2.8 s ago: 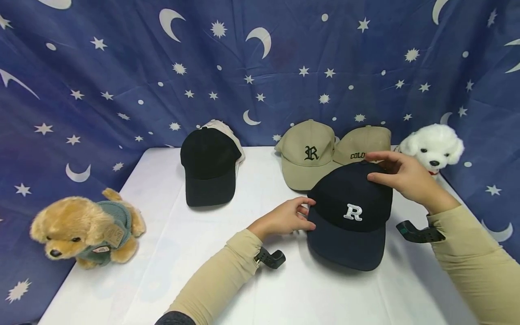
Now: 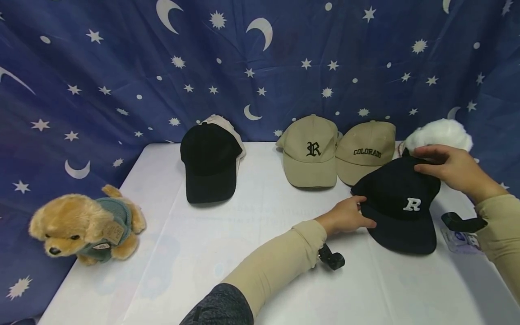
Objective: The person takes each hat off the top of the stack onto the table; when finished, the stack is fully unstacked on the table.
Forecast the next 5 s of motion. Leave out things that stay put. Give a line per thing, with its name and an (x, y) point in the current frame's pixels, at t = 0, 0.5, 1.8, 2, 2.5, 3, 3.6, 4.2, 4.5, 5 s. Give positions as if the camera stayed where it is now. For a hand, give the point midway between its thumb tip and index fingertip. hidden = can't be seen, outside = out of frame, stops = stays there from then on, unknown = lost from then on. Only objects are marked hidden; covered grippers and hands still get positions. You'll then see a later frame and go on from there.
navy cap with white R: (400, 204) (384, 209) stops
left hand: (370, 211) (359, 209) (269, 188) (250, 187) (211, 180) (190, 179) stops
right hand: (413, 159) (422, 155) (343, 172) (326, 173) (299, 175) (276, 176) (257, 170) (250, 167) (251, 168) (244, 162)

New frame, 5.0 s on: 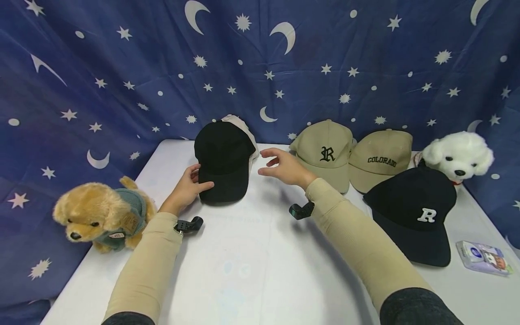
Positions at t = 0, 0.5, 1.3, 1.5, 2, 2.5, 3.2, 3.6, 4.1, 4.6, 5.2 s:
plain black cap: (223, 162) (225, 163) (227, 166) (227, 167) (227, 170) (231, 174) (235, 171) (243, 164) (255, 165) (274, 170) (295, 179)
left hand: (205, 173) (205, 175) (206, 178) (206, 178) (206, 178) (208, 179) (211, 182) (215, 185) (221, 190) (240, 196) (260, 204)
right hand: (259, 163) (249, 150) (238, 145) (236, 145) (238, 147) (239, 149) (238, 147) (249, 137) (275, 135) (298, 138) (322, 144)

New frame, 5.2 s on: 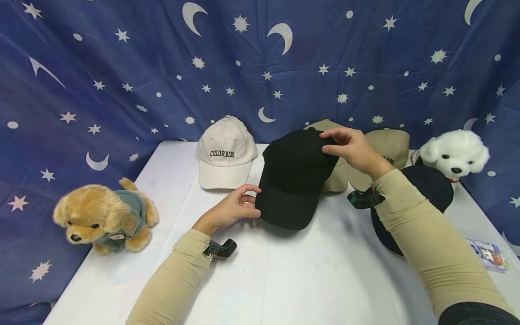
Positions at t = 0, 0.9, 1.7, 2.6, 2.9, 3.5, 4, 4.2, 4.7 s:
plain black cap: (294, 179) (324, 193) (339, 201) (348, 216) (343, 215) (340, 208) (339, 206) (340, 206) (344, 206)
left hand: (259, 204) (293, 217) (316, 226) (320, 245) (318, 240) (317, 231) (318, 225) (319, 224) (322, 223)
right hand: (320, 143) (349, 153) (362, 159) (362, 170) (358, 169) (354, 164) (354, 163) (355, 163) (360, 163)

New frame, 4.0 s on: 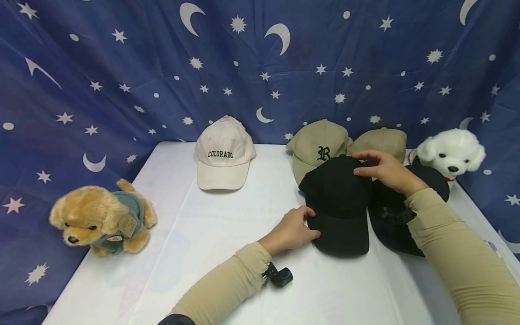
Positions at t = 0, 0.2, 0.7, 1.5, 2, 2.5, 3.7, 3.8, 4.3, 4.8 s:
plain black cap: (337, 205) (339, 205) (343, 204) (336, 190) stops
left hand: (316, 225) (318, 223) (321, 223) (295, 206) (266, 193) (233, 184) (209, 170) (210, 169) (209, 171) (207, 173)
right hand: (352, 163) (353, 162) (357, 162) (363, 160) (345, 163) (317, 165) (264, 174) stops

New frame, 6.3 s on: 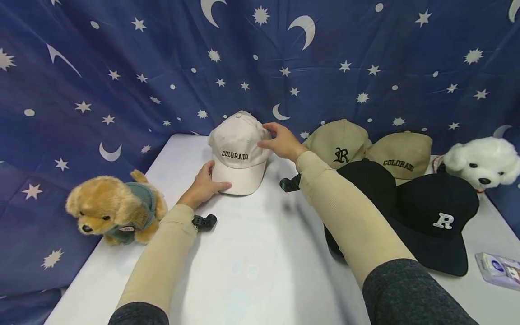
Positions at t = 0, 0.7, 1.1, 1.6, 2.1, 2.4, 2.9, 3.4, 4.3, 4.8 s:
off-white COLORADO cap: (239, 153) (239, 154) (239, 154) (238, 160) (244, 165) (251, 168) (264, 173) (272, 181) (281, 202) (282, 209)
left hand: (220, 171) (220, 171) (221, 171) (219, 170) (222, 173) (227, 176) (236, 182) (243, 194) (251, 215) (252, 221)
right hand: (259, 134) (257, 130) (252, 135) (253, 139) (259, 139) (269, 142) (281, 145) (289, 150) (299, 171) (303, 177)

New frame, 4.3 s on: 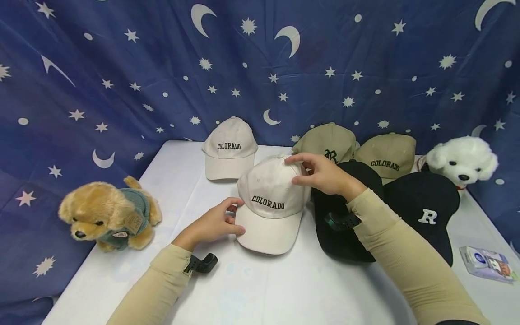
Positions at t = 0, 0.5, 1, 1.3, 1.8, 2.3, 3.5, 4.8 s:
off-white COLORADO cap: (271, 203) (273, 210) (274, 212) stops
left hand: (244, 216) (245, 223) (244, 224) (244, 226) (243, 225) (234, 200) (214, 164) unknown
right hand: (289, 172) (292, 178) (293, 182) (294, 185) stops

